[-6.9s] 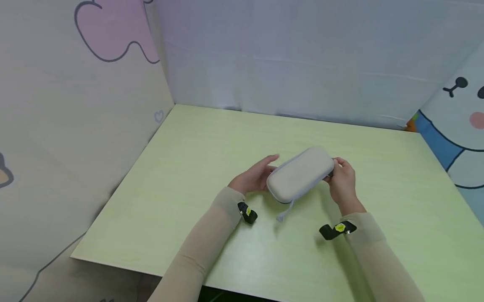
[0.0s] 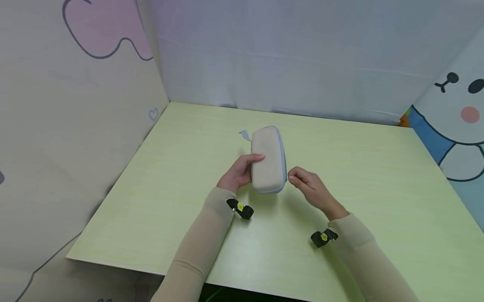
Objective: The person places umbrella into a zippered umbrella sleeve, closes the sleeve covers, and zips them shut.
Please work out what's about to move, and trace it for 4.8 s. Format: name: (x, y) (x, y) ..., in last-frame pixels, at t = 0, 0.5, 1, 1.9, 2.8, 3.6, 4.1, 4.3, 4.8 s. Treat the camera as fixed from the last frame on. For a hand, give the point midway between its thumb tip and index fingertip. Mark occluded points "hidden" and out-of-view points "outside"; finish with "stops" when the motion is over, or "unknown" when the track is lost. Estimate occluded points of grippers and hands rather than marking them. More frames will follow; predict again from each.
white zippered umbrella case with blue trim: (268, 159) (270, 164) (272, 167) (273, 170) (274, 174) (275, 177) (275, 180) (275, 181) (278, 177)
left hand: (266, 154) (267, 159) (269, 160) (271, 162) (272, 168) (275, 171) (275, 175) stops
right hand: (288, 180) (290, 180) (291, 178) (293, 176) (295, 173) (298, 170) (300, 168) (300, 167) (306, 164)

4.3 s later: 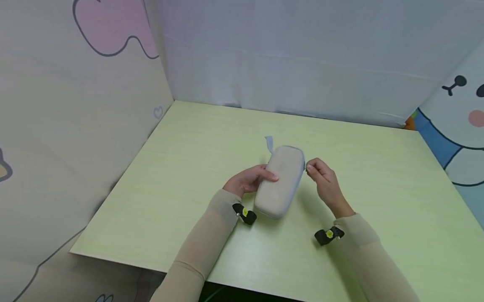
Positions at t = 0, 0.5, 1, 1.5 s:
white zippered umbrella case with blue trim: (280, 182) (283, 177) (287, 164) (282, 150)
left hand: (279, 177) (280, 176) (272, 167) (263, 151)
right hand: (306, 168) (311, 165) (318, 161) (306, 163)

